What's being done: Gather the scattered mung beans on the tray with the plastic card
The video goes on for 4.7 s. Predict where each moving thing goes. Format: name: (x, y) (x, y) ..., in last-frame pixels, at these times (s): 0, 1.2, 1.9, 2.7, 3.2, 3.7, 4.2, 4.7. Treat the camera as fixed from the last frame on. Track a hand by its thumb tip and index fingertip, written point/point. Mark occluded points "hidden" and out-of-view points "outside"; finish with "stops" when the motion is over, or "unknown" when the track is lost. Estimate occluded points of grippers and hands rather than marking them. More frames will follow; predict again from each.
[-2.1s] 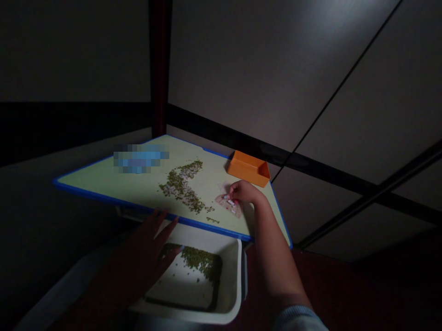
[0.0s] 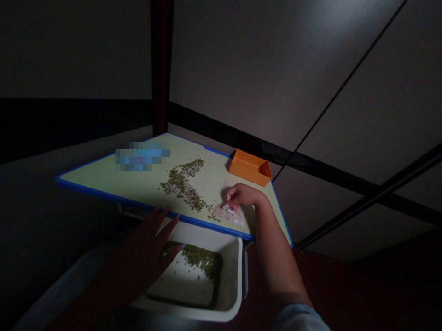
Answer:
translucent pink semicircular plastic card: (229, 213) (229, 213) (224, 215) (221, 218) (218, 216) (221, 213) stops
left hand: (178, 249)/(178, 219) (178, 248)/(177, 219) (179, 249)/(178, 219) (178, 249)/(178, 218) (178, 248)/(178, 219) (169, 238)/(170, 216) (155, 179)/(153, 165) unknown
right hand: (224, 210)/(229, 207) (222, 208)/(228, 206) (218, 212)/(225, 208) (216, 216)/(221, 212) (211, 211)/(216, 209) (213, 207)/(218, 207) (214, 205)/(218, 204) (214, 203)/(219, 203)

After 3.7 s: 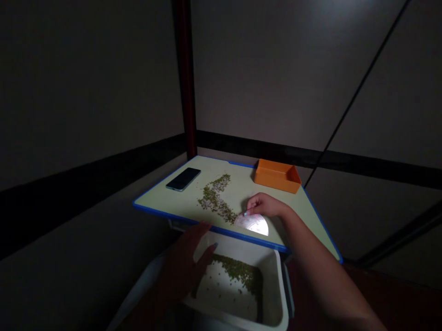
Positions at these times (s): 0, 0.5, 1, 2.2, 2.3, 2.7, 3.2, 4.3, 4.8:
translucent pink semicircular plastic card: (253, 223) (253, 222) (252, 220) (257, 215) (256, 217) (260, 224) (258, 224) (258, 222) (258, 215)
left hand: (211, 247)/(209, 227) (194, 196)/(191, 184) unknown
right hand: (245, 217)/(249, 217) (246, 215)/(249, 215) (245, 214)/(250, 213) (252, 209)/(257, 210) (251, 211)/(257, 211) (254, 219)/(260, 217) (252, 220)/(260, 218) (253, 217)/(261, 216) (253, 208)/(261, 209)

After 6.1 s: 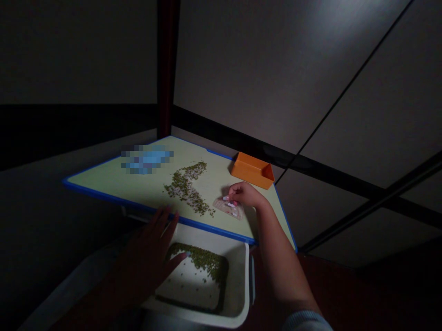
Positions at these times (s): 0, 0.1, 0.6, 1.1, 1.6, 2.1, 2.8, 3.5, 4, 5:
translucent pink semicircular plastic card: (228, 208) (228, 208) (230, 211) (231, 213) stops
right hand: (224, 201)/(230, 201) (223, 201)/(230, 202) (222, 205)/(229, 205) (224, 206)/(230, 206) stops

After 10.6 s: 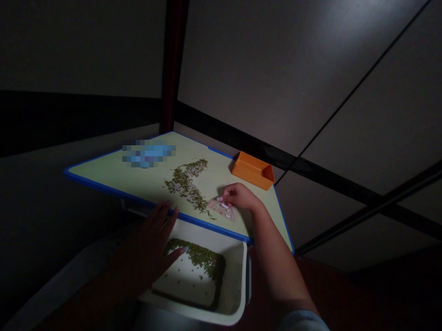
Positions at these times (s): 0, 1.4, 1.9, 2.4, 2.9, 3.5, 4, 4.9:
translucent pink semicircular plastic card: (222, 208) (225, 199) (227, 198) (224, 197) (211, 197) (221, 205) (229, 207) (226, 208)
right hand: (217, 202)/(226, 203) (223, 191)/(228, 194) (226, 189)/(229, 192) (222, 188)/(226, 192) (209, 189)/(211, 191) (218, 197)/(220, 201) (224, 200)/(228, 202) (221, 202)/(226, 203)

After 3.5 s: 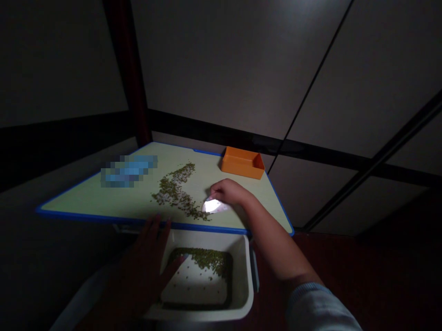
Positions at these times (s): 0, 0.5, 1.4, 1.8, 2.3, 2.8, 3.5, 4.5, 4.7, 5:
translucent pink semicircular plastic card: (215, 205) (222, 205) (219, 207) (225, 209) (225, 209) (225, 207) (219, 210) (217, 209) (219, 210) (220, 211)
right hand: (210, 198)/(213, 201) (216, 200)/(220, 201) (213, 202)/(218, 203) (215, 206)/(222, 204) (216, 206)/(222, 205) (216, 203)/(223, 202) (210, 206)/(218, 204) stops

